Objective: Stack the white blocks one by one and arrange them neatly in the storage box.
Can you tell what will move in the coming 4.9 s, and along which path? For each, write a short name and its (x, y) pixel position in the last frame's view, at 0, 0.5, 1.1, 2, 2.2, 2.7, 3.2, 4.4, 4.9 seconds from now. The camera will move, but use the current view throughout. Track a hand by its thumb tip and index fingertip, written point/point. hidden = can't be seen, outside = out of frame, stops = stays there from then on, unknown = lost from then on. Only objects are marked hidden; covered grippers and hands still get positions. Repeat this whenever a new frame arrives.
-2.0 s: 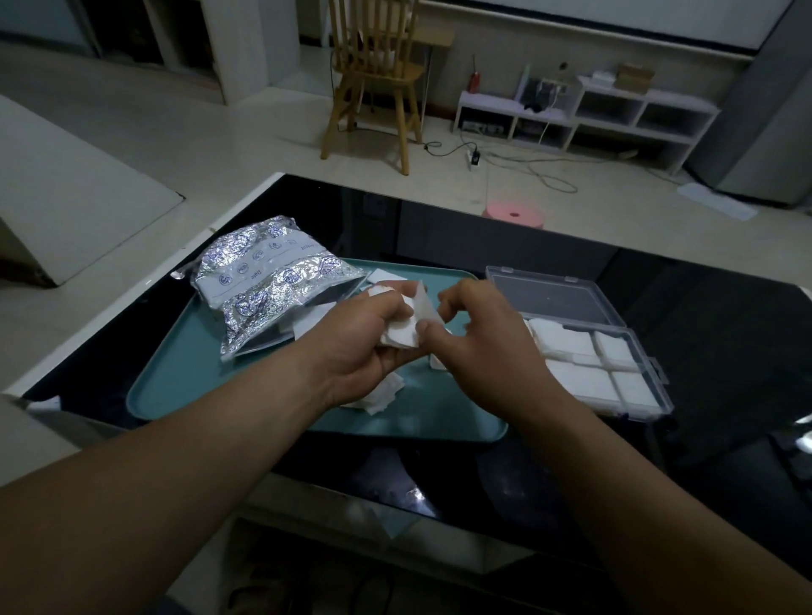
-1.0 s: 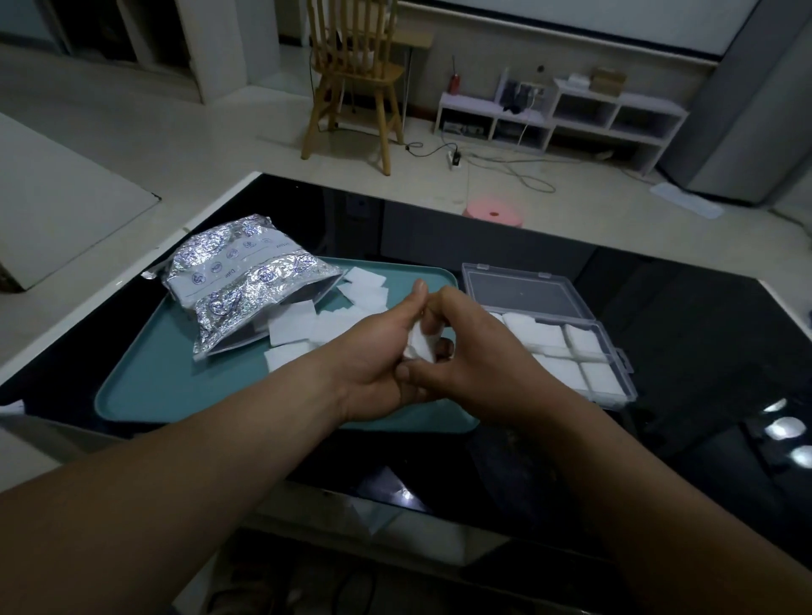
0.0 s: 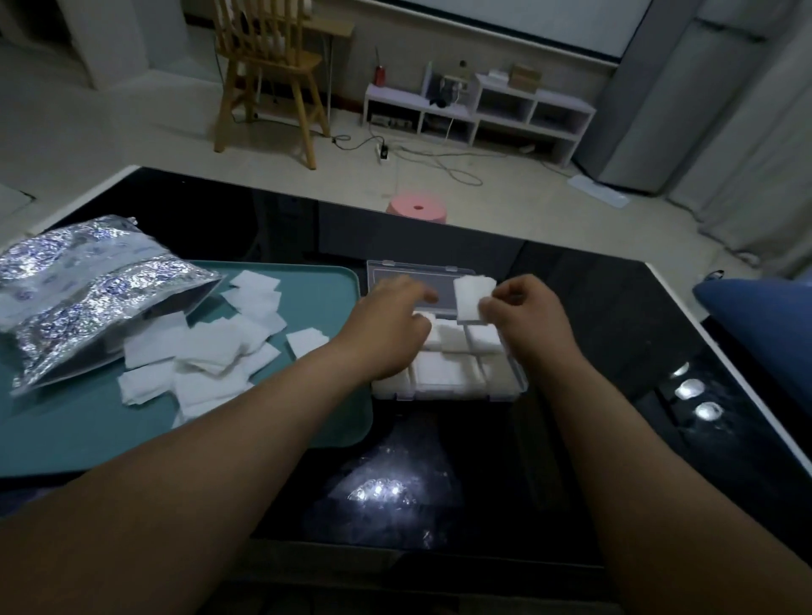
stack of white pads: (473, 299) (455, 327) stops
stack of white pads: (307, 342) (307, 342) (307, 342) (291, 341) (297, 348) (281, 317) hidden (146, 325) (240, 319)
left hand: (417, 312)/(433, 290) (428, 344)/(437, 320) (440, 333)/(446, 311) (226, 314)/(247, 309) (211, 317)/(233, 312) (264, 313)/(275, 310) (201, 265)/(202, 261) (164, 278)/(167, 276) (254, 288)/(277, 298)
right hand: (484, 302)/(492, 295) (466, 326)/(469, 315) (463, 309)/(455, 306) (291, 352)/(308, 331) (294, 357)/(311, 337) (280, 310)/(266, 314) (181, 285)/(177, 287) (229, 316)/(245, 311) (249, 284)/(267, 312)

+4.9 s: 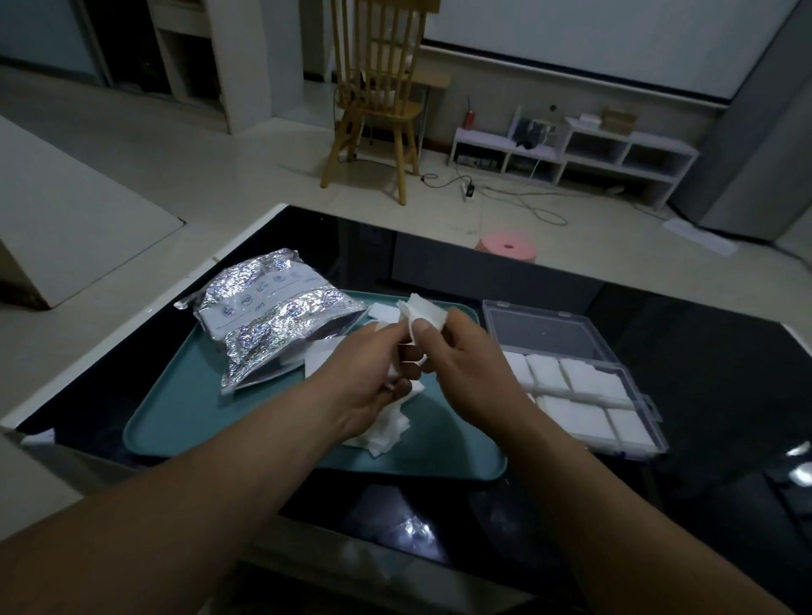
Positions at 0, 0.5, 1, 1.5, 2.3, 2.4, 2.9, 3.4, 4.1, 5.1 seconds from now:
stack of white pads: (400, 349) (390, 360) (411, 335) (426, 376) (500, 378) (508, 387) (545, 381) (579, 371) (652, 357) (621, 381)
left hand: (418, 323)/(429, 333) (417, 331)/(404, 336) (416, 332)/(405, 338) (445, 312)/(465, 343) (493, 325)/(553, 363) (509, 328)/(557, 361) (544, 363)/(567, 365) (569, 372)/(583, 370) (592, 361)/(603, 344) (610, 407)/(614, 387)
right hand: (420, 321)/(427, 346) (431, 346)/(442, 358) (438, 323)/(435, 339) (411, 403)/(432, 361) (489, 419)/(520, 382) (492, 430)/(526, 387) (556, 381)/(564, 377) (580, 381)/(586, 383) (663, 358)/(669, 355) (632, 377)/(628, 378)

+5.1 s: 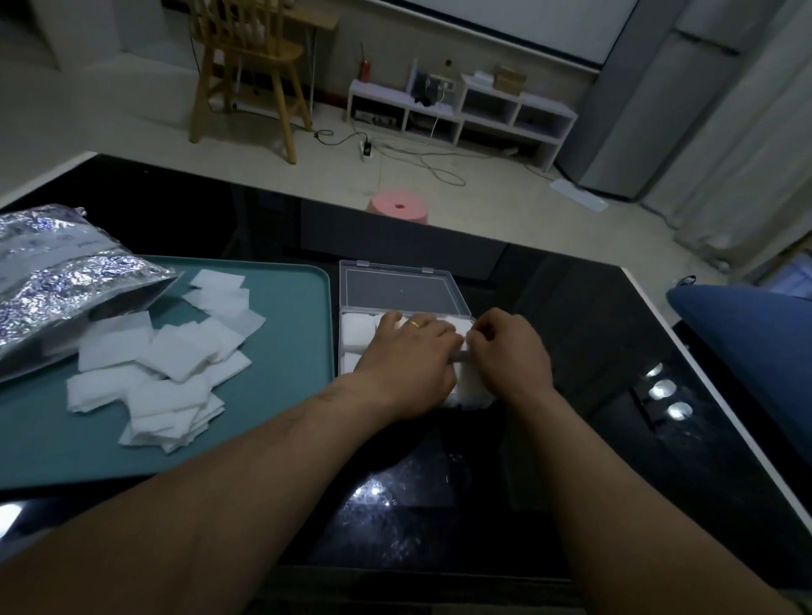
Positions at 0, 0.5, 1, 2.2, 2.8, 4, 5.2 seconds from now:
stack of white pads: (176, 351) (176, 351) hidden (169, 346) (197, 301) (210, 346) (175, 334)
left hand: (448, 360)/(457, 340) (451, 361)/(456, 344) (266, 317)/(284, 301) (125, 351)/(144, 354) (180, 298)/(185, 294) (215, 342)/(222, 290) (178, 307)/(217, 290)
right hand: (475, 327)/(474, 329) (477, 333)/(469, 323) (356, 311)/(341, 310) (166, 358)/(191, 336) (189, 309)/(209, 314) (226, 330)/(230, 351) (174, 350)/(198, 332)

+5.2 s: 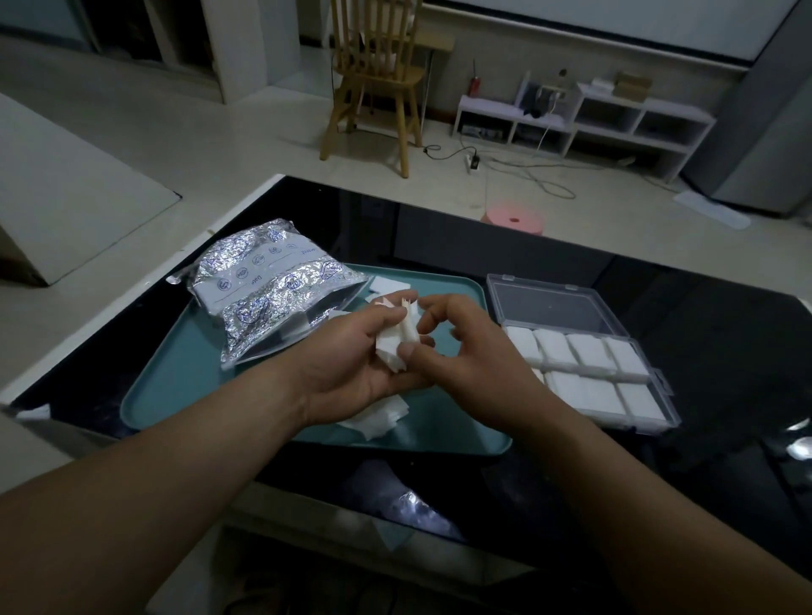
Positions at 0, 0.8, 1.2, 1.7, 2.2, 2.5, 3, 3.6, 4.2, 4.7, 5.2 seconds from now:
stack of white pads: (397, 334) (389, 344) (382, 342) (402, 347) (437, 355) (459, 360) (509, 350) (550, 377) (530, 382) stops
left hand: (403, 311)/(426, 299) (423, 308)/(428, 294) (413, 294)/(417, 301) (409, 282)/(453, 319) (436, 295)/(465, 321) (455, 303)/(485, 331) (493, 338)/(509, 321) (518, 389)/(525, 375) (499, 370)/(516, 347) (354, 405)/(353, 370) (362, 373)/(338, 377)
right hand: (406, 347)/(425, 334) (444, 318)/(459, 321) (435, 319)/(448, 320) (396, 337)/(418, 333) (417, 380)/(449, 347) (429, 387)/(465, 349) (513, 333)/(524, 347) (551, 378)/(560, 377) (535, 353)/(544, 360) (367, 397)/(374, 372) (392, 370)/(400, 372)

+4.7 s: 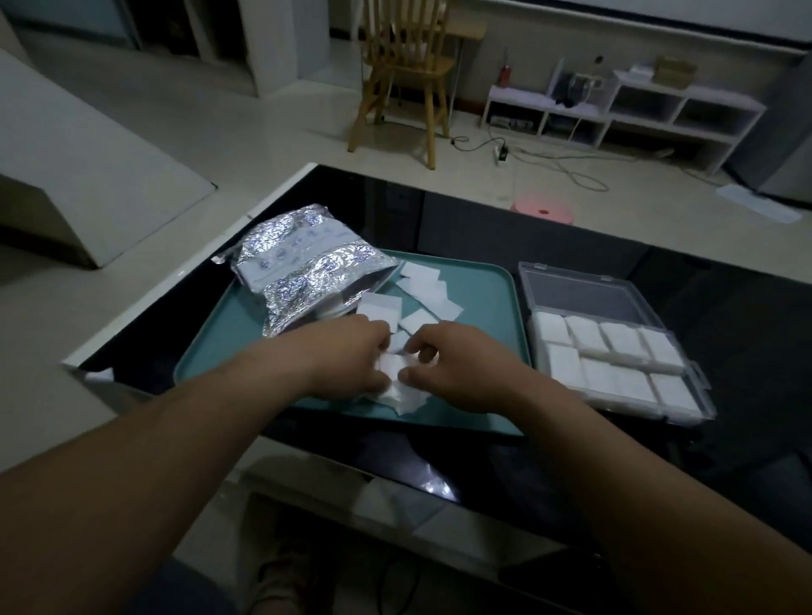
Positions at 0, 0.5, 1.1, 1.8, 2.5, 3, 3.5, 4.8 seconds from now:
stack of white pads: (396, 369) (410, 355) (435, 324) (435, 326) (422, 324) (411, 322) (365, 311) (443, 323)
left hand: (387, 381)/(386, 348) (395, 351)/(374, 353) (408, 317)/(408, 324) (426, 336)/(439, 330) (449, 287)/(450, 286) (425, 264)/(457, 294) (383, 278)/(376, 279) (446, 307)/(440, 314)
right hand: (400, 374)/(406, 352) (424, 349)/(432, 351) (466, 304)/(466, 310) (465, 289)/(469, 299) (434, 300)/(449, 307) (394, 351)/(426, 317) (440, 326)/(437, 329) (446, 332)/(451, 331)

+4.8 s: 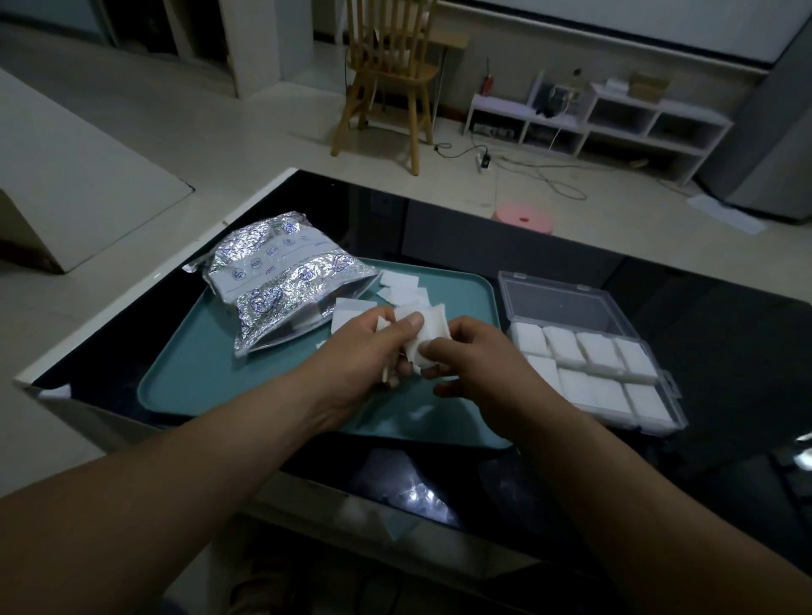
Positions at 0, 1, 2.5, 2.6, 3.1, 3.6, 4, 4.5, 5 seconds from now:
stack of white pads: (419, 336) (424, 348) (507, 353) (526, 351) (586, 370) (574, 379) stops
thin stack of white pads: hidden hidden (466, 382) (466, 382) (466, 382) (466, 382) (466, 382) (466, 382) (404, 368)
left hand: (423, 320)/(417, 326) (436, 278)/(472, 323) (498, 342)/(519, 326) (512, 346)/(533, 321) (553, 394)/(554, 387) (560, 406)/(573, 378) (568, 415)/(568, 374) (477, 319)/(483, 298) (402, 383)/(395, 345)
right hand: (423, 345)/(428, 344) (421, 384)/(441, 352) (511, 348)/(524, 332) (521, 344)/(539, 330) (599, 377)/(607, 373) (584, 381)/(591, 376) (588, 366)/(592, 379) (560, 328)/(565, 344) (406, 379)/(424, 348)

